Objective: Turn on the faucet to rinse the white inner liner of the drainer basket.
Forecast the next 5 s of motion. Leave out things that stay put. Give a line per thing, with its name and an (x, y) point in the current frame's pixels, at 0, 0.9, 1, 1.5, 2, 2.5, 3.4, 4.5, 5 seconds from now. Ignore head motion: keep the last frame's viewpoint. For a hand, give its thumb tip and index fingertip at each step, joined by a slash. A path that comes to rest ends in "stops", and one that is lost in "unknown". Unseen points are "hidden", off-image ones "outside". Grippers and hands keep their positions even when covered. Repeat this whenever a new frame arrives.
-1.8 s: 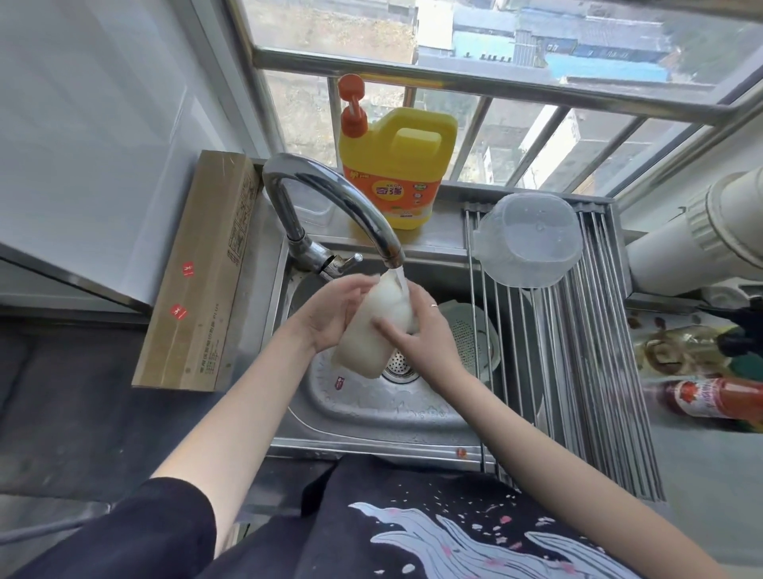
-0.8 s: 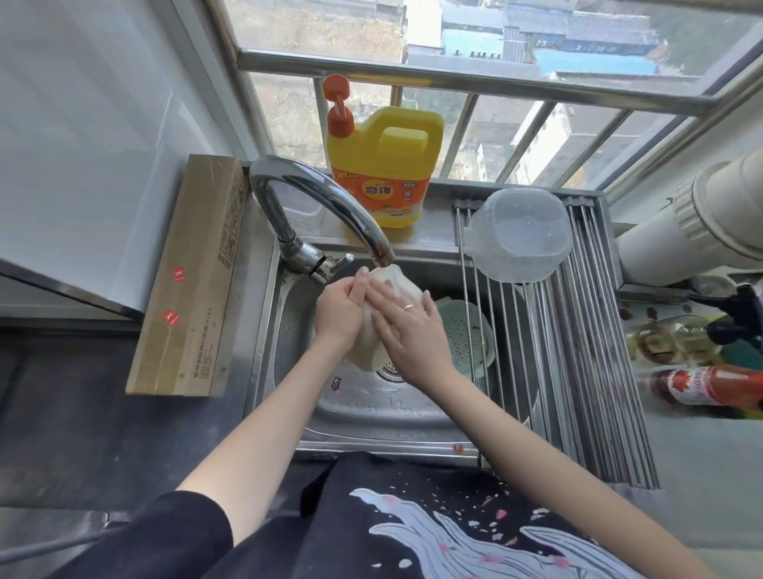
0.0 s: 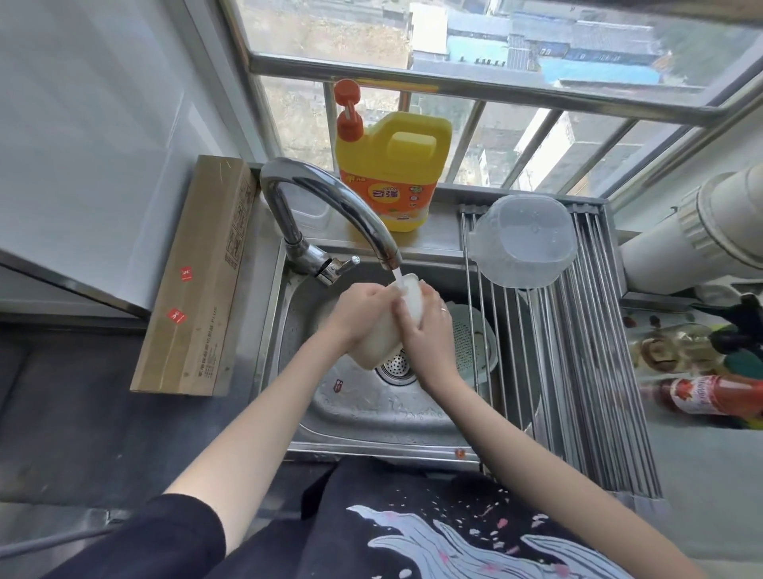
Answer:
white plastic drainer basket liner: (386, 325) (386, 326) (389, 323) (382, 314) (402, 300) (381, 328) (374, 322) (395, 324) (394, 326)
left hand: (401, 286)/(389, 309) (390, 270)/(374, 295) (400, 277)/(369, 302) (363, 261)/(347, 310) (372, 260)/(378, 296) (381, 269)/(385, 301) (402, 301)/(399, 314) (403, 285)/(412, 298) (385, 269)/(385, 304)
right hand: (396, 294)/(413, 282) (430, 299)/(422, 297) (419, 281)/(414, 287) (417, 280)/(424, 264) (378, 320)/(384, 291) (389, 297)/(394, 277) (414, 285)/(406, 291) (434, 279)/(428, 277) (415, 280)/(404, 288)

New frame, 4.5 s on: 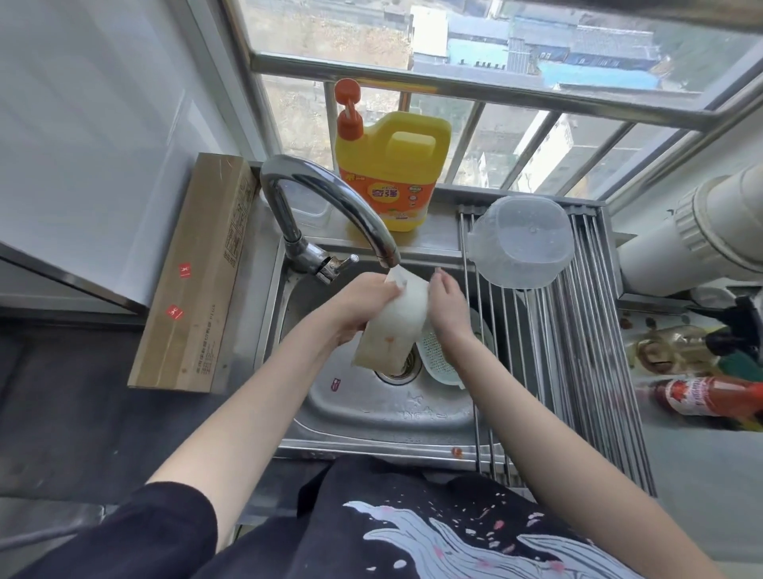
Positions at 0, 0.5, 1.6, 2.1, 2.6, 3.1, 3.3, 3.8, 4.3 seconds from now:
white plastic drainer basket liner: (393, 322) (392, 325) (396, 338) (397, 326) (377, 325) (381, 320) (394, 318) (400, 321) (380, 322)
left hand: (401, 283)/(410, 297) (384, 267)/(384, 302) (396, 347)/(406, 315) (384, 323)/(389, 303) (356, 277)/(362, 299) (344, 280)/(340, 328) (359, 277)/(376, 316) (378, 280)/(383, 315) (355, 275)/(350, 323)
right hand: (433, 279)/(427, 276) (413, 279)/(403, 287) (381, 320)/(404, 298) (418, 330)/(443, 280) (380, 293)/(382, 272) (409, 318)/(439, 296) (423, 298)/(433, 305) (397, 330)/(448, 283) (399, 321)/(416, 281)

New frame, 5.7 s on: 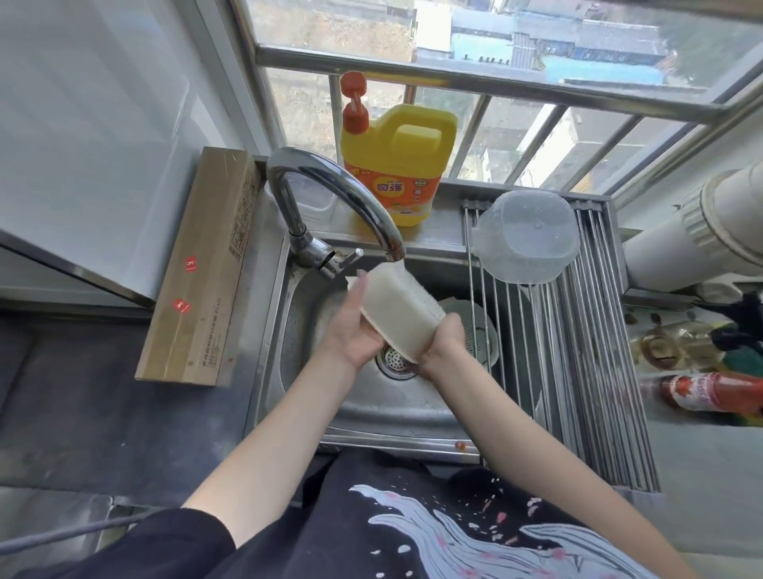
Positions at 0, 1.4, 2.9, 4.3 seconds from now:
white plastic drainer basket liner: (399, 310) (401, 319) (452, 353) (549, 321)
left hand: (362, 276)/(391, 281) (374, 341)/(392, 345) (398, 360)/(428, 325) (551, 287)/(541, 271)
right hand: (447, 312)/(419, 321) (435, 329)/(420, 326) (480, 347)/(487, 310) (538, 394)/(568, 329)

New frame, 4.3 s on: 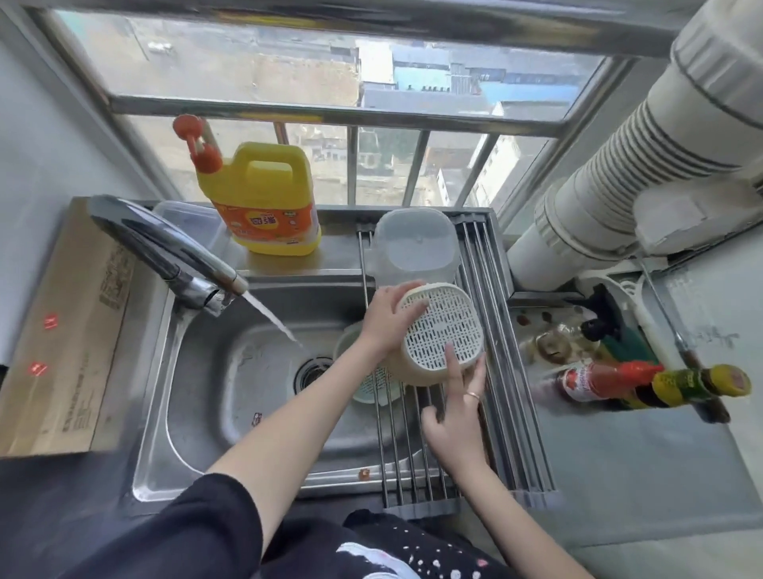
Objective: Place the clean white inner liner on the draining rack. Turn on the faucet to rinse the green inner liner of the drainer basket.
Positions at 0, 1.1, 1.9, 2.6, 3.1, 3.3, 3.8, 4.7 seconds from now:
green plastic drainer basket liner: (371, 363) (369, 360) (334, 363) (250, 352) (269, 348) (282, 339) (284, 329) (288, 337)
left hand: (427, 300)/(423, 285) (353, 381)/(343, 390) (307, 386)/(312, 380) (208, 384)/(203, 364) (247, 390)/(255, 383) (257, 381)/(264, 390) (254, 372)/(266, 376) (258, 373)/(269, 389)
right hand: (431, 408)/(442, 340) (362, 456)/(348, 427) (361, 435)/(342, 409) (294, 379)/(286, 389) (315, 358)/(315, 359) (326, 361)/(295, 326) (305, 388)/(278, 344) (297, 413)/(266, 367)

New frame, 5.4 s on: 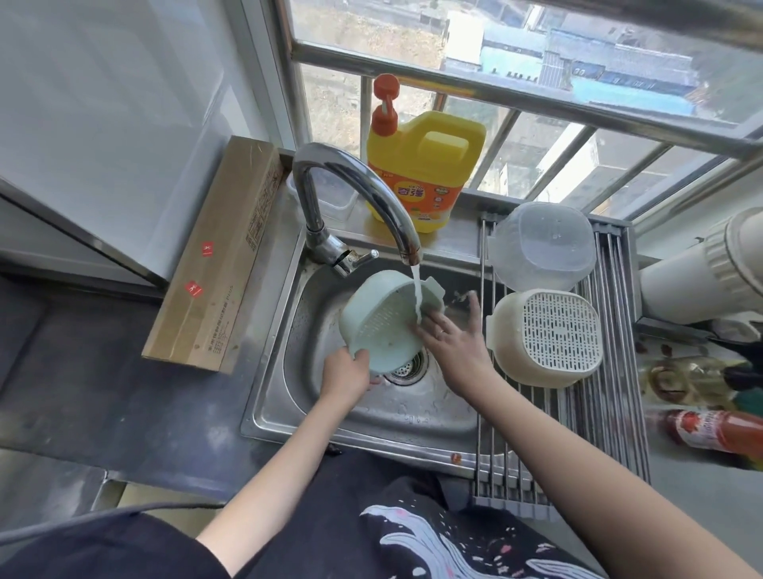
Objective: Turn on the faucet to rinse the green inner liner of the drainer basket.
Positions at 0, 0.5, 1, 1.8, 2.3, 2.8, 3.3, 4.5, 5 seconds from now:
green plastic drainer basket liner: (389, 321) (397, 337) (410, 351) (431, 304) (427, 287) (420, 293) (410, 297) (412, 329) (414, 305)
left hand: (363, 351)/(366, 353) (360, 359)/(363, 366) (366, 355)/(360, 343) (390, 328)/(399, 312) (399, 317)/(380, 293) (384, 332)/(366, 300) (376, 334)/(368, 309) (364, 335)/(374, 326) (373, 331)/(372, 321)
right hand: (444, 352)/(415, 316) (440, 309)/(450, 314) (446, 322)/(453, 312) (447, 263)/(436, 249) (421, 349)/(406, 303) (436, 331)/(436, 296) (434, 338)/(435, 301) (433, 323)/(413, 302) (380, 363)/(371, 352)

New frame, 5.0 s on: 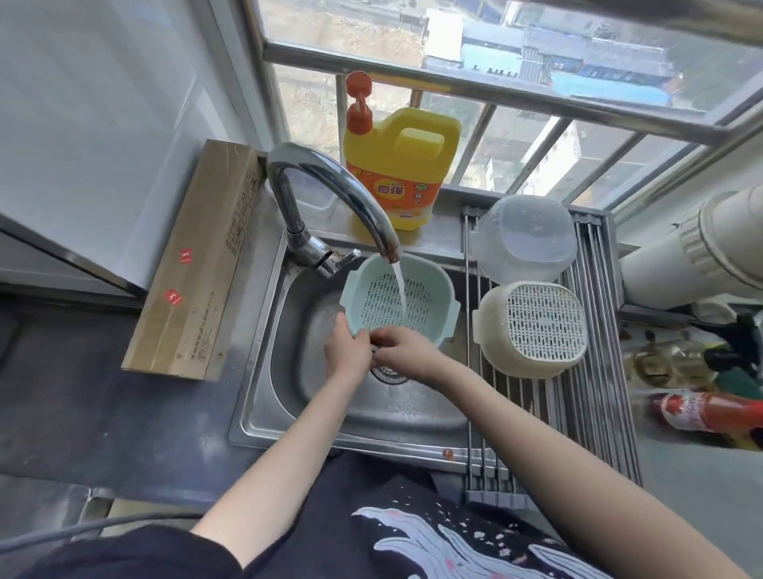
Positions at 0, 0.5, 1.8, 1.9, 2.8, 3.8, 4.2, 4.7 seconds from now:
green plastic drainer basket liner: (399, 303) (408, 354) (413, 291) (416, 287) (422, 319) (421, 341) (410, 337) (410, 329)
left hand: (359, 331)/(358, 321) (357, 356)/(370, 359) (382, 301)/(386, 323) (380, 308)/(392, 314) (402, 244)/(411, 261) (422, 242)/(437, 296) (399, 252)/(412, 253) (397, 271)/(406, 298)
right hand: (367, 363)/(358, 352) (412, 333)/(373, 332) (359, 316)/(371, 337) (373, 314)/(393, 337) (438, 276)/(431, 290) (443, 293)/(432, 305) (426, 289)/(424, 309) (431, 281)/(421, 292)

